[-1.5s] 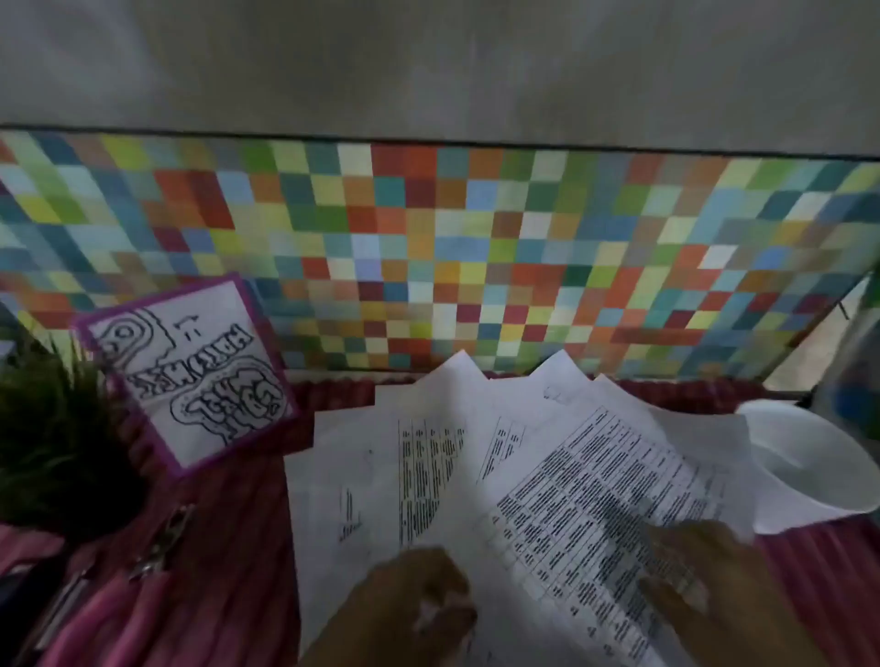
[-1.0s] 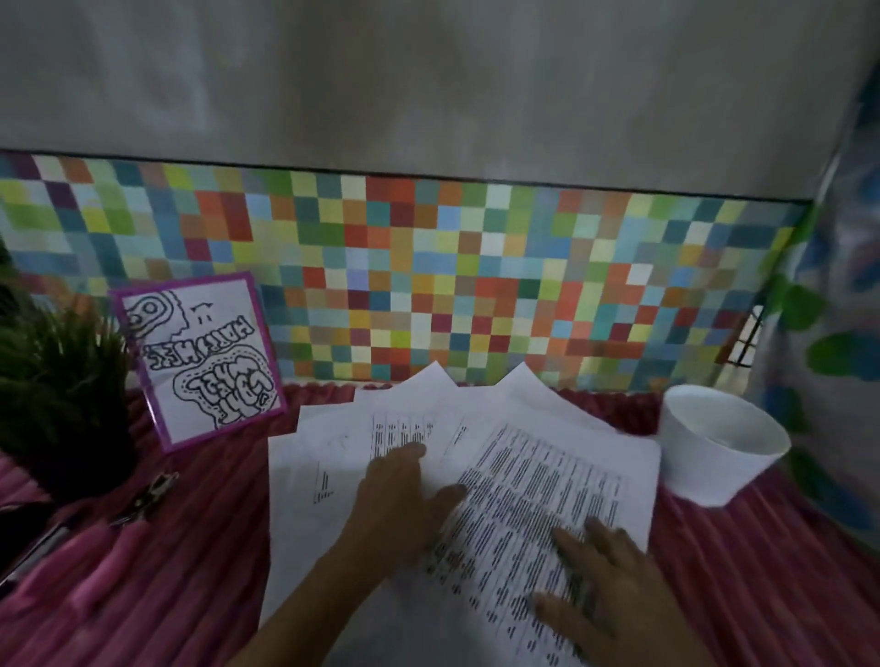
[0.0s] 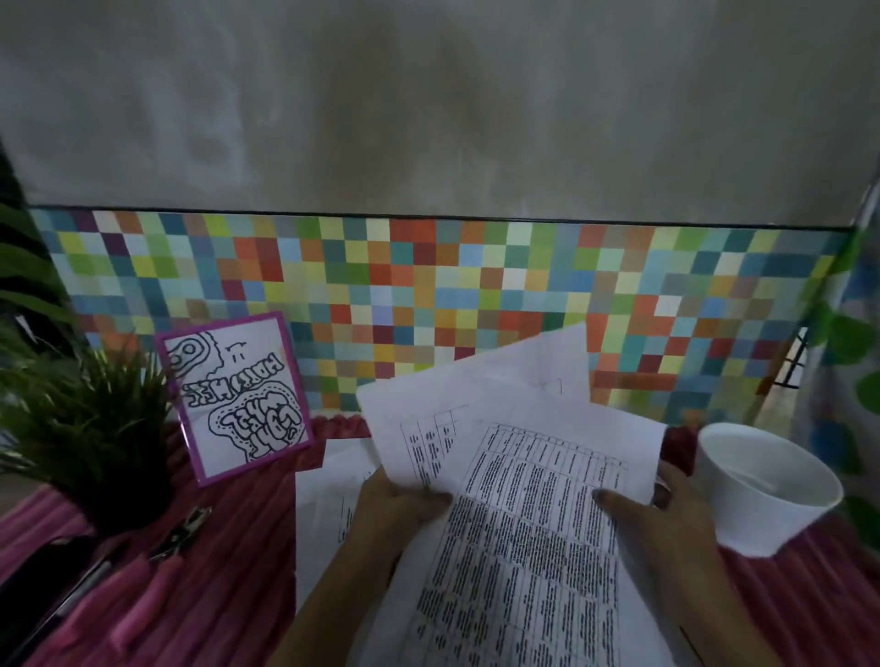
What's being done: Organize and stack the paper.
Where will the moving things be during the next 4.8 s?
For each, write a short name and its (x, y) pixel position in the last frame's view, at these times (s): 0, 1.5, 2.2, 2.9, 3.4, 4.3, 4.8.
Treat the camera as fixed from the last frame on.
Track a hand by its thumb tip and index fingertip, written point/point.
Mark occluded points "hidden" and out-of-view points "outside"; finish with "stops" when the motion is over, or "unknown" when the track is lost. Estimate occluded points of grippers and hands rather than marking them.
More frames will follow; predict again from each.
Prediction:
stack of printed paper sheets: (523, 550) (576, 571) (502, 557) (621, 530) (558, 519) (601, 570) (559, 545)
left hand: (452, 506)/(445, 469) (457, 525)/(398, 495) (406, 471)/(380, 437) (467, 519)/(409, 457) (447, 485)/(440, 481) (423, 512)/(396, 494) (492, 485)/(483, 450)
right hand: (593, 495)/(618, 458) (648, 531)/(642, 517) (565, 525)/(560, 480) (674, 491)/(686, 470) (624, 506)/(618, 476) (641, 540)/(648, 526) (611, 501)/(604, 454)

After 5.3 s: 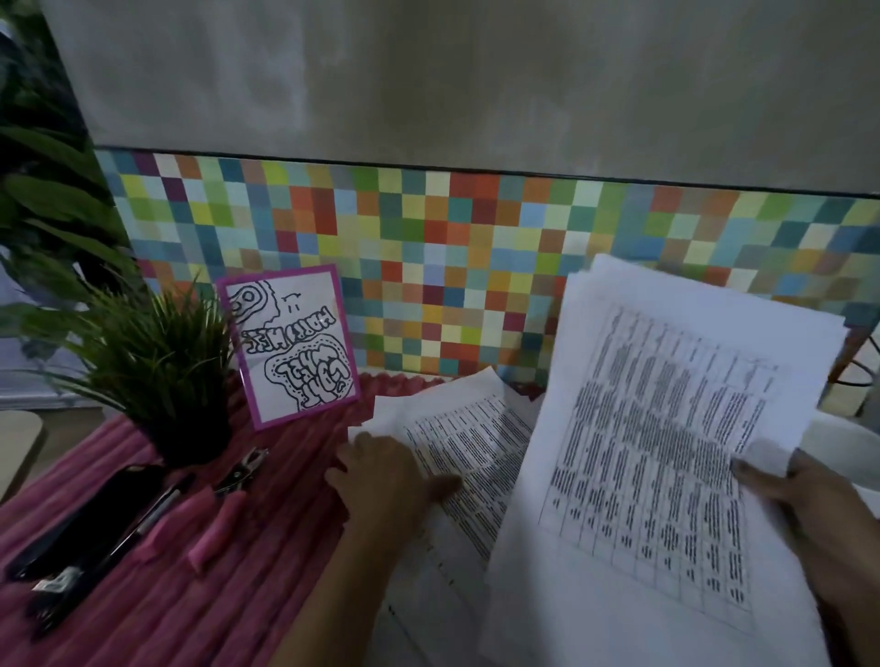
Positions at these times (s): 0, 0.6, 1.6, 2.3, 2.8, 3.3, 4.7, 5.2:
stack of printed paper sheets: (653, 468) (607, 483) (665, 484) (587, 496) (596, 453) hidden (717, 406) (683, 471)
left hand: (460, 473)/(382, 444) (471, 420)/(466, 402) (444, 456)/(428, 449) (508, 401)/(514, 426) (516, 450)/(514, 411) (490, 490)/(424, 434) (537, 520)/(474, 450) (485, 493)/(427, 413)
right hand: (719, 450)/(723, 440) (662, 479)/(652, 446) (754, 479)/(758, 459) (653, 479)/(654, 437) (664, 453)/(648, 426) unknown

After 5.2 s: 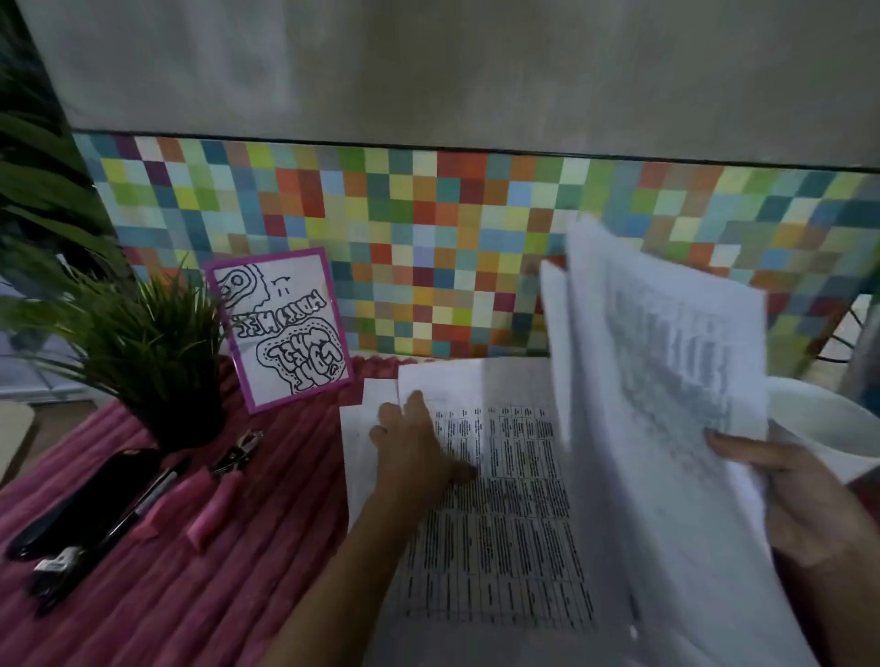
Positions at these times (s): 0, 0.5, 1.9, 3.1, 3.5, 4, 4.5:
stack of printed paper sheets: (667, 440) (568, 460) (623, 456) (614, 421) (690, 392) (573, 456) (550, 444)
left hand: (477, 467)/(419, 392) (507, 425)/(488, 417) (467, 460)/(426, 421) (522, 412)/(512, 362) (397, 447)/(343, 415) (441, 408)/(437, 396) (484, 397)/(467, 363)
right hand: (701, 443)/(678, 418) (611, 466)/(614, 421) (679, 466)/(633, 413) (664, 427)/(647, 398) (733, 406)/(725, 382) (629, 454)/(621, 425) (618, 454)/(607, 418)

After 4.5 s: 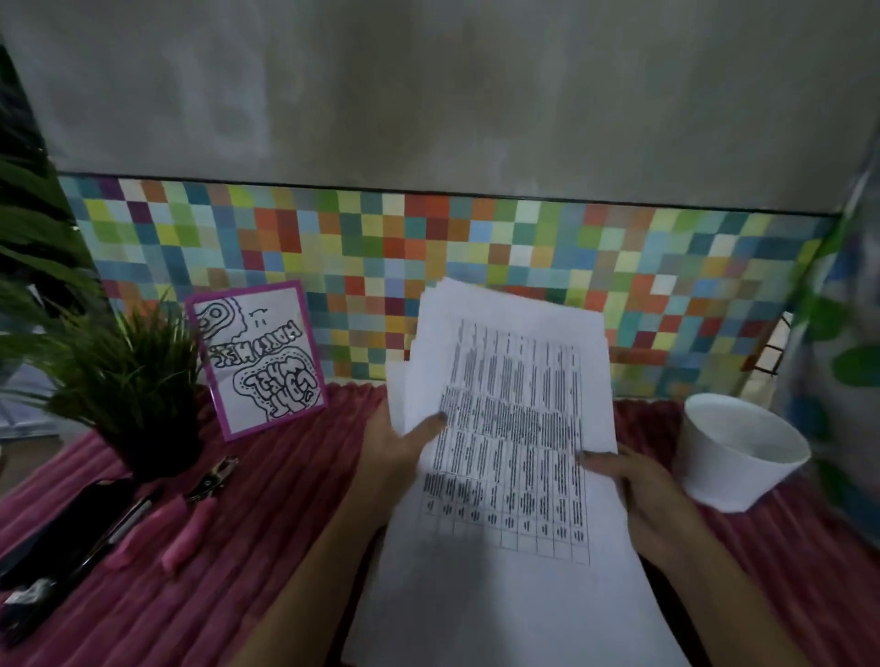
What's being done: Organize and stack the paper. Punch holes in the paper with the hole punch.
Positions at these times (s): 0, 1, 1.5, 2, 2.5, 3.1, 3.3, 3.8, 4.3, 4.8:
stack of printed paper sheets: (509, 461) (528, 391) (536, 403) (530, 405) (523, 396) (511, 485) (512, 499) (498, 547) (488, 538) (479, 534)
left hand: (448, 419)/(433, 388) (444, 345)/(420, 325) (454, 376)/(436, 345) (463, 360)/(450, 332) (452, 386)/(450, 371) (411, 447)/(428, 430) (448, 501)/(445, 489) (413, 514)/(409, 504) (368, 520)/(362, 507) (218, 479)/(205, 477)
right hand: (569, 467)/(562, 435) (623, 398)/(611, 366) (646, 325)/(803, 200) (661, 245)/(627, 188) (614, 388)/(604, 378) (613, 376)/(612, 394) (594, 496)/(582, 462) (584, 527)/(588, 542) (561, 524)/(578, 518) (516, 514)/(518, 475)

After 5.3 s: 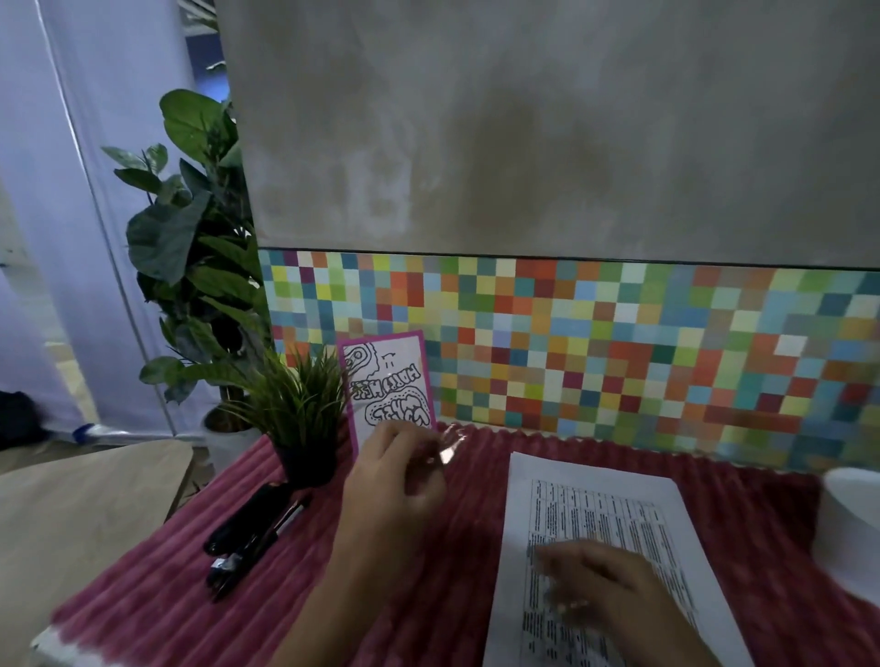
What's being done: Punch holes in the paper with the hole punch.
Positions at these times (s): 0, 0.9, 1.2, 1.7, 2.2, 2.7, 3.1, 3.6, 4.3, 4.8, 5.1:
stack of printed paper sheets: (605, 564) (594, 535) (592, 548) (594, 568) (591, 546) (582, 547) (580, 556) (578, 560) (576, 563) (583, 561) (584, 568)
pink-handled hole punch: (429, 461) (543, 451) (543, 460) (550, 463) (552, 436) (561, 383) (553, 395) (553, 397) (551, 407) (573, 410) (609, 416)
left hand: (439, 468)/(446, 444) (534, 473)/(516, 467) (526, 469)/(519, 471) (529, 475)/(519, 471) (527, 456)/(528, 474) (521, 455)/(523, 472) (521, 454)/(527, 465) (522, 455)/(531, 453) (527, 454)/(533, 457) (521, 452)/(527, 460) (521, 451)/(531, 458)
right hand: (543, 566)/(531, 564) (527, 460)/(529, 461) (532, 463)/(524, 446) (536, 474)/(531, 458) (530, 440)/(534, 424) (588, 340)/(565, 350) (582, 354)/(556, 360) (578, 354)/(551, 361) (570, 361)/(552, 374) (592, 368)/(568, 373) (626, 375)/(606, 381)

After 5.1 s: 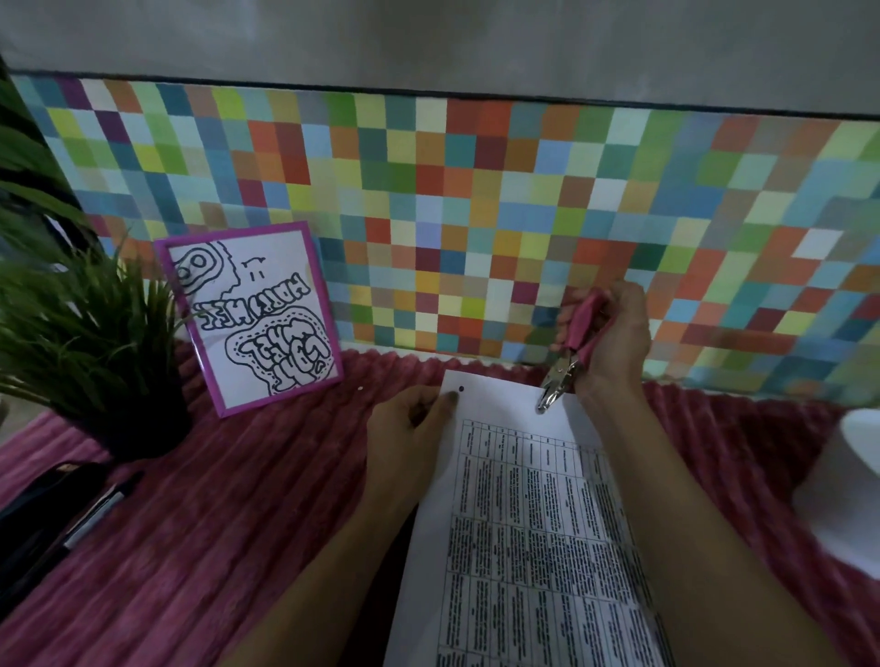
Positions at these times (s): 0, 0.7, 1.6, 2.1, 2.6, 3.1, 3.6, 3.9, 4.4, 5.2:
stack of printed paper sheets: (523, 536) (525, 537) (522, 547) (532, 551) (534, 554) (531, 550) (542, 550) (536, 552) (548, 539) (531, 532)
pink-handled hole punch: (572, 352) (574, 349) (586, 367) (657, 365) (659, 368) (653, 361) (667, 346) (652, 348) (659, 344) (618, 350)
left hand: (448, 394)/(462, 404) (449, 394)/(461, 409) (462, 399)/(465, 411) (464, 399)/(467, 414) (465, 399)/(467, 418) (455, 401)/(456, 421) (467, 401)/(446, 432) (478, 392)/(444, 336) (601, 397)/(594, 399) (589, 367)/(587, 372)
right hand: (599, 287)/(570, 297) (609, 278)/(579, 294) (618, 304)/(578, 300) (701, 296)/(670, 305) (694, 301)/(675, 314) (684, 299)/(642, 296) (696, 269)/(659, 279) (675, 274)/(646, 279) (688, 272)/(660, 278) (601, 376)/(588, 357)

